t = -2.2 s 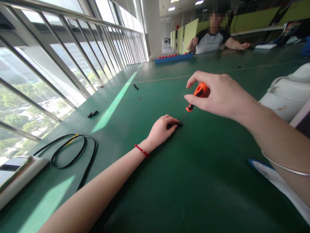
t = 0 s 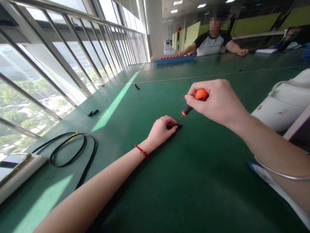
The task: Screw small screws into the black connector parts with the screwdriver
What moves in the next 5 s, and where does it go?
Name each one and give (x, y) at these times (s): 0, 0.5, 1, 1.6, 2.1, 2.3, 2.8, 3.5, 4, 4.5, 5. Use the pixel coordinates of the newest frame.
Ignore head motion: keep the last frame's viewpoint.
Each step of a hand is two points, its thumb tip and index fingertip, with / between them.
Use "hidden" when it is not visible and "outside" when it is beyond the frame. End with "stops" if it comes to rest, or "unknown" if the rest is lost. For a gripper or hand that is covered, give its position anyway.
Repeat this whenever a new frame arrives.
orange and black screwdriver: (189, 108) (188, 109) (189, 109) (187, 105) (186, 104) (185, 103) (185, 102) (185, 101) (186, 102) (209, 117) (200, 124)
small black connector part: (176, 126) (176, 126) (176, 127) (175, 126) (175, 126) (175, 126) (175, 126) (174, 126) (174, 127) (170, 122) (169, 122)
left hand: (176, 128)/(176, 127) (175, 128)/(176, 127) (175, 129)/(177, 127) (177, 127)/(179, 126) (177, 128)/(177, 128) (178, 128)/(177, 129) (178, 128)/(177, 128) (178, 128)/(178, 128) (178, 128)/(177, 127) (172, 122)/(174, 121) (171, 123)/(174, 122)
right hand: (188, 99)/(190, 104) (186, 100)/(190, 105) (187, 102)/(190, 101) (184, 99)/(189, 103) (183, 99)/(186, 101) (182, 102)/(184, 101) (181, 101)/(183, 96) (180, 101)/(184, 100) (177, 106)/(178, 103) (211, 115)/(206, 118) (201, 127)/(196, 126)

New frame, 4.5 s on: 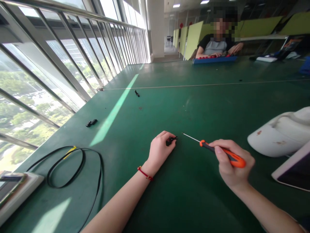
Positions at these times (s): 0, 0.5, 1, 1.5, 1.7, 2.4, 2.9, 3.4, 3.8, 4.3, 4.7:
orange and black screwdriver: (213, 149) (203, 154) (203, 152) (203, 147) (200, 143) (181, 135) (189, 134) (185, 137) (184, 140) (193, 132) (192, 132)
small black connector part: (171, 140) (170, 139) (170, 140) (171, 139) (172, 140) (171, 140) (176, 141) (175, 146) (174, 147) (171, 139) (104, 128)
left hand: (174, 140)/(176, 139) (173, 141)/(175, 139) (173, 141)/(175, 140) (174, 140)/(175, 139) (174, 141)/(176, 140) (175, 141)/(176, 140) (174, 142)/(175, 141) (177, 148)/(178, 147) (177, 148)/(179, 147) (172, 140)/(174, 139) (105, 131)/(103, 129)
right hand: (215, 147)/(210, 150) (204, 156)/(200, 156) (203, 153)/(202, 152) (202, 148)/(198, 147) (198, 147)/(193, 144) (180, 142)/(178, 139) (184, 143)/(182, 137) (183, 147)/(180, 144) (184, 148)/(181, 145) (191, 138)/(188, 137) (191, 138)/(188, 138)

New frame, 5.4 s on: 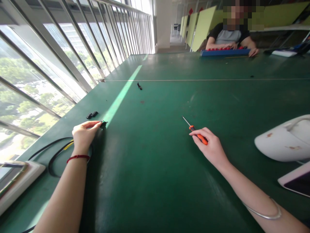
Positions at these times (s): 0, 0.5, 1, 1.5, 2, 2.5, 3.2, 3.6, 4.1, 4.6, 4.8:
orange and black screwdriver: (195, 131) (195, 132) (195, 131) (195, 130) (206, 136) (206, 146) (202, 148) (201, 147) (201, 146) (201, 149) (203, 145)
small black connector part: (102, 124) (102, 124) (101, 124) (134, 119) (170, 130) stops
left hand: (101, 126)/(100, 123) (101, 126)/(100, 123) (102, 126)/(99, 123) (136, 121)/(135, 119) (174, 131)/(176, 129) stops
right hand: (194, 137)/(190, 136) (193, 137)/(190, 136) (193, 137)/(190, 137) (191, 138)/(190, 132) (204, 135)/(204, 135) (202, 146)/(201, 145) (198, 147)/(197, 146) (198, 149)/(197, 147) (199, 148)/(197, 146) (199, 148)/(205, 139) (199, 149)/(210, 139)

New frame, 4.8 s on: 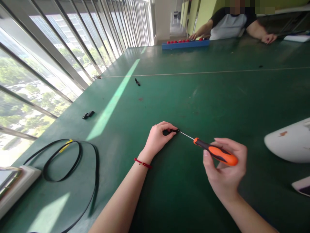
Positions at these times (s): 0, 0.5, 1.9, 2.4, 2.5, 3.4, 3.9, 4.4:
orange and black screwdriver: (207, 148) (205, 154) (206, 152) (204, 154) (203, 149) (204, 152) (207, 146) (205, 153)
right hand: (203, 152)/(216, 141) (200, 153)/(210, 141) (198, 155)/(208, 140) (197, 155)/(201, 146) (198, 156)/(208, 143) (199, 153)/(204, 143) (200, 154)/(213, 139) (199, 153)/(202, 146)

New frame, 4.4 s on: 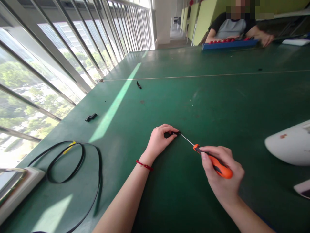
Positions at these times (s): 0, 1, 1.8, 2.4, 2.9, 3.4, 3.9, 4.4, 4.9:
right hand: (200, 155)/(203, 148) (199, 155)/(202, 146) (200, 157)/(208, 145) (200, 156)/(208, 144) (199, 156)/(203, 147) (198, 157)/(207, 144) (198, 156)/(209, 141) (200, 158)/(199, 158) (199, 158)/(208, 146)

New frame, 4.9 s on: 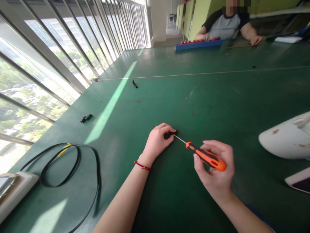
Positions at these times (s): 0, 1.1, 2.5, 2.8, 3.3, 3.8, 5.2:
orange and black screwdriver: (199, 152) (197, 158) (286, 167) (249, 169) (197, 160) (199, 158) (196, 159)
right hand: (195, 156)/(204, 144) (191, 159)/(195, 147) (280, 167)/(274, 161) (239, 166)/(236, 161) (196, 162)/(194, 160) (196, 158)/(194, 156) (190, 158)/(199, 144)

